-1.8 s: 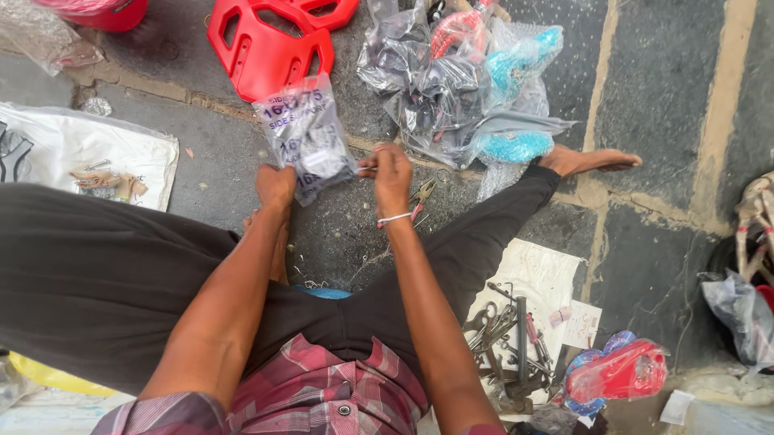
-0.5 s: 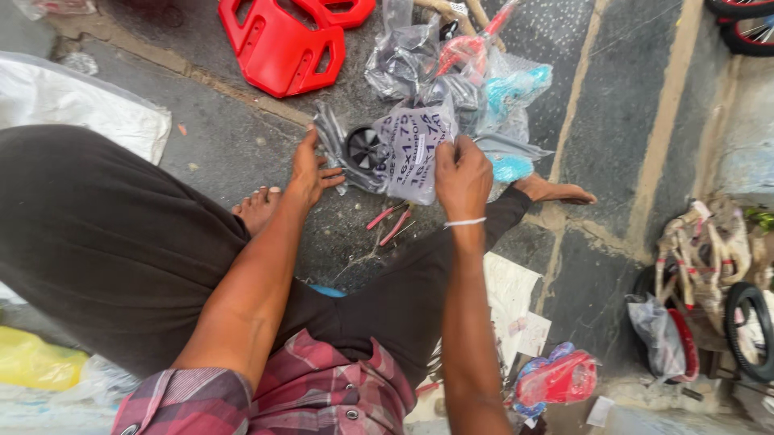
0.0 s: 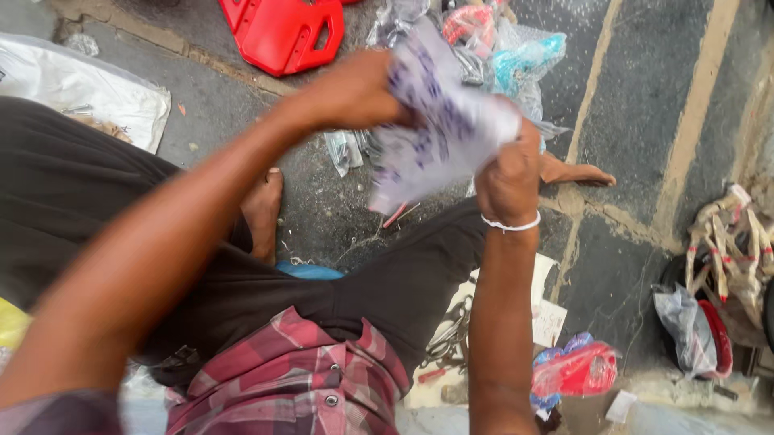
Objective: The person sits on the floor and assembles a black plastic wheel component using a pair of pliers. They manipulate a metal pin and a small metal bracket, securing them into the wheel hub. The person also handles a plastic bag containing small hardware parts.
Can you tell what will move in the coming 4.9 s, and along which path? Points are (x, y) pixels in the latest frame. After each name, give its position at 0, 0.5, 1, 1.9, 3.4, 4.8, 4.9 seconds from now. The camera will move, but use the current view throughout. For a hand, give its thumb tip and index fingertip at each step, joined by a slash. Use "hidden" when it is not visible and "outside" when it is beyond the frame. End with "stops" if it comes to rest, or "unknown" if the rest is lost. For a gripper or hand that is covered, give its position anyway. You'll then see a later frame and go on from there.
bent black metal axle bracket: (340, 108) (355, 106) (408, 134) (443, 142) (445, 172) (436, 178) (417, 191)
bent black metal axle bracket: hidden hidden hidden hidden hidden (425, 180) (406, 193)
long clear plastic sleeve: (336, 107) (349, 102) (399, 140) (389, 174) (386, 196) (358, 97) (353, 127)
left hand: (409, 140)/(421, 113) (328, 45)/(312, 16) (379, 131)/(399, 84) (424, 107)/(418, 160) (430, 147)/(413, 168) (357, 76)/(347, 75) (355, 93)/(350, 91)
right hand: (482, 116)/(468, 129) (367, 154)/(381, 145) (424, 129)/(404, 147) (473, 142)/(470, 147) (415, 133)/(404, 152) (418, 210)/(416, 209) (409, 215)/(408, 215)

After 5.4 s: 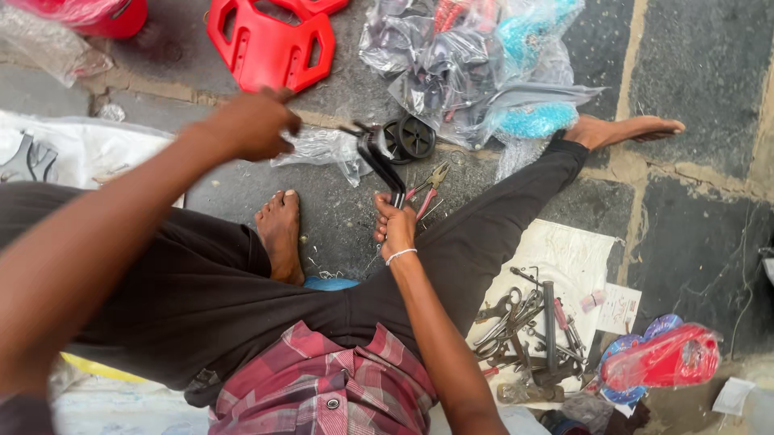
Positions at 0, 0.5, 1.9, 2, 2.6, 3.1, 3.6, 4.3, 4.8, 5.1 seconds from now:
bent black metal axle bracket: (382, 163) (396, 184) (348, 196) stops
bent black metal axle bracket: (376, 168) (390, 189) (337, 202) stops
small clear hardware bag: (353, 168) (353, 168) (334, 134) (338, 129) (347, 131) (357, 147) (347, 140) (332, 117) (341, 121) (341, 118)
small silver metal brackets: hidden hidden hidden hidden (361, 150) (360, 172) (349, 158) (334, 140) hidden hidden
left hand: (282, 155)/(289, 142) (287, 131)/(293, 105) (341, 117)/(354, 119) (338, 111)/(358, 119) (335, 98)/(350, 108) (346, 110)/(357, 113) (362, 143)/(372, 136) (315, 84)/(357, 102) (339, 96)/(368, 84) (356, 111)/(380, 100)
right hand: (378, 201)/(379, 202) (381, 215)/(382, 216) (393, 117)/(396, 100) (386, 126)/(395, 103) (385, 129)/(389, 131) (397, 141)/(397, 143) (388, 137)/(388, 134) (427, 190)/(439, 197) (370, 118)/(375, 114) (367, 124)/(371, 118)

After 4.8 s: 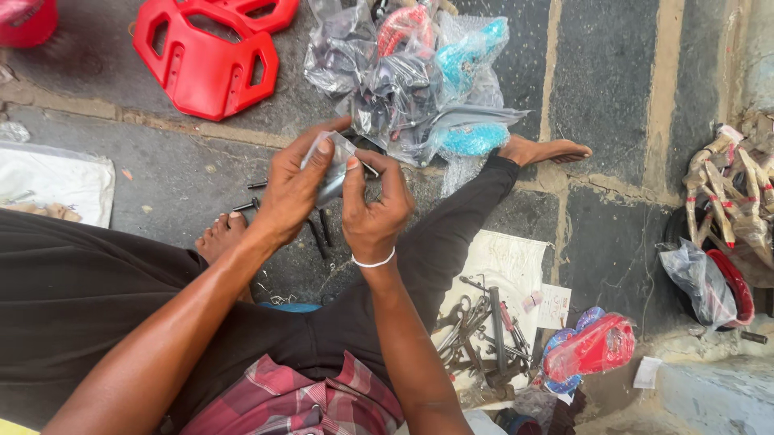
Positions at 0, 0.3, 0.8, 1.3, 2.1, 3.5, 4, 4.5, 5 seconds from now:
small clear hardware bag: (331, 166) (332, 158) (336, 166) (330, 181) (342, 192) (316, 212) (318, 228) (248, 126) (262, 93)
small silver metal brackets: hidden hidden hidden (321, 215) hidden hidden (334, 239) (336, 235) (346, 232)
small black cap nuts: hidden hidden hidden hidden hidden hidden hidden (333, 221) (349, 218)
left hand: (324, 139)/(348, 122) (342, 153)/(361, 139) (340, 171)/(340, 178) (333, 168)/(346, 177) (355, 183)/(362, 199) (323, 226)/(313, 192) (325, 230)/(334, 220) (260, 162)/(247, 132) (311, 197)/(328, 202)
right hand: (356, 159)/(360, 155) (353, 164)/(357, 159) (357, 165)/(361, 164) (380, 169)/(366, 164) (380, 166)/(380, 155) (337, 204)/(321, 198) (337, 201)/(321, 205) (342, 201)/(331, 208) (364, 193)/(352, 201)

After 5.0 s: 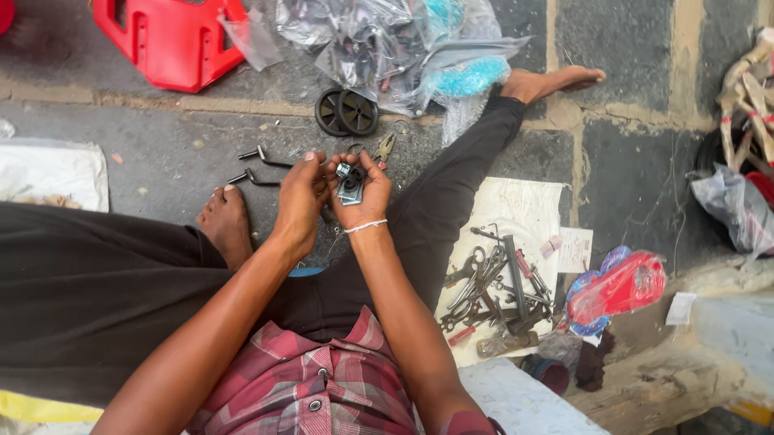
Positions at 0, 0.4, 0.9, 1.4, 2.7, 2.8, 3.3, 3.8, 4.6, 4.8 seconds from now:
small silver metal brackets: (350, 192) (319, 195) (304, 191) (283, 192) (327, 153) (330, 153) (361, 185) (338, 176) (360, 171) (366, 176)
small black cap nuts: (351, 178) (313, 180) (293, 177) (275, 180) (304, 140) (303, 139) (299, 144) (308, 146) (300, 158) (299, 157)
left hand: (309, 157)/(327, 161) (304, 153)/(310, 167) (287, 164)/(301, 170) (264, 168)/(283, 172) (292, 130)/(327, 126) (292, 129)/(328, 125) (292, 131)/(332, 129) stops
right hand: (364, 151)/(352, 160) (333, 159)/(321, 160) (347, 153)/(333, 158) (334, 188)/(332, 182) (299, 168)/(334, 130) (304, 168)/(335, 134) (354, 153)/(348, 162) (311, 167)/(329, 161) (337, 164)/(346, 163) (338, 166)/(345, 159)

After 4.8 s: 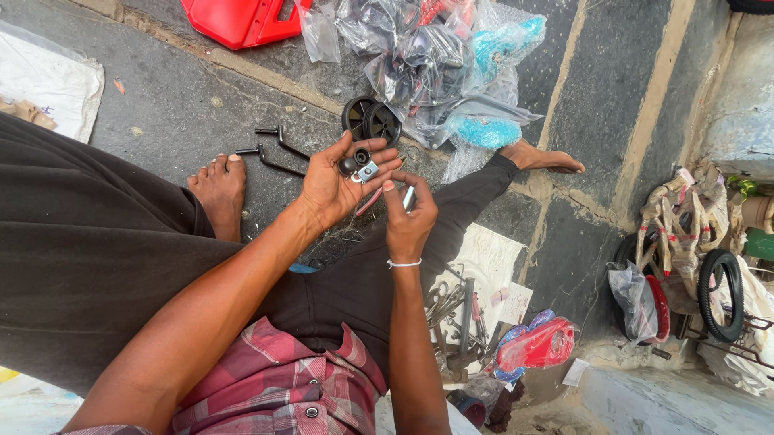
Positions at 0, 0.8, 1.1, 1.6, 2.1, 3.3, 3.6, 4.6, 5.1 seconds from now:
small silver metal brackets: (409, 198) (405, 196) (395, 190) (363, 167) (367, 184) (379, 231) (390, 242) outside outside
small black cap nuts: (356, 162) (358, 166) (352, 161) (297, 139) (297, 138) (301, 146) stops
small metal washer: (360, 181) (359, 181) (374, 176) (337, 155) stops
left hand: (344, 129)/(383, 142) (349, 136)/(384, 147) (337, 130)/(371, 144) (266, 103)/(310, 113) (276, 111)/(310, 121) (374, 187)/(395, 198) (383, 188)/(415, 198) outside outside
right hand: (386, 181)/(391, 176) (393, 180)/(393, 168) (386, 185)/(384, 179) (352, 160)/(350, 158) (374, 160)/(363, 164) (405, 212)/(383, 207) (460, 265)/(426, 244) (362, 199)/(362, 194) (356, 201)/(356, 197)

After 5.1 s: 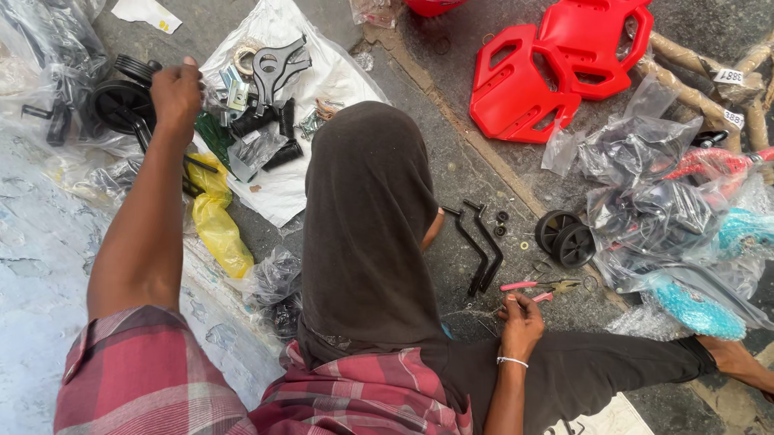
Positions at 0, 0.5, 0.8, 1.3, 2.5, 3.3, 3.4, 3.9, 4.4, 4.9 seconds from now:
black plastic wheel: (573, 245) (573, 245) (573, 245) (561, 247) (673, 320) (725, 239) (718, 213) (666, 157) (618, 204) (608, 263)
bent black metal axle bracket: (491, 242) (491, 242) (481, 235) (543, 208) (660, 300) (630, 270) (635, 284) (647, 210) (577, 257) (542, 275)
small metal washer: (524, 245) (524, 245) (524, 245) (524, 245) hidden hidden hidden hidden hidden (703, 301)
left hand: (192, 56)/(202, 78) (381, 92)/(380, 89) (564, 150)/(554, 150) (562, 182)/(549, 170) (577, 288)/(649, 273) (682, 275)/(717, 238) (707, 270)/(730, 203) (719, 176)/(685, 166) (654, 251)/(640, 207) (633, 309)/(615, 271)
right hand: (511, 297)/(511, 294) (490, 273)/(495, 271) (481, 260)/(486, 266) (554, 243)/(552, 250) (704, 354)/(732, 348) (732, 366)/(711, 330) (578, 262)/(575, 258) (539, 262)/(548, 259) (526, 257)/(534, 250) (665, 298)/(678, 287)

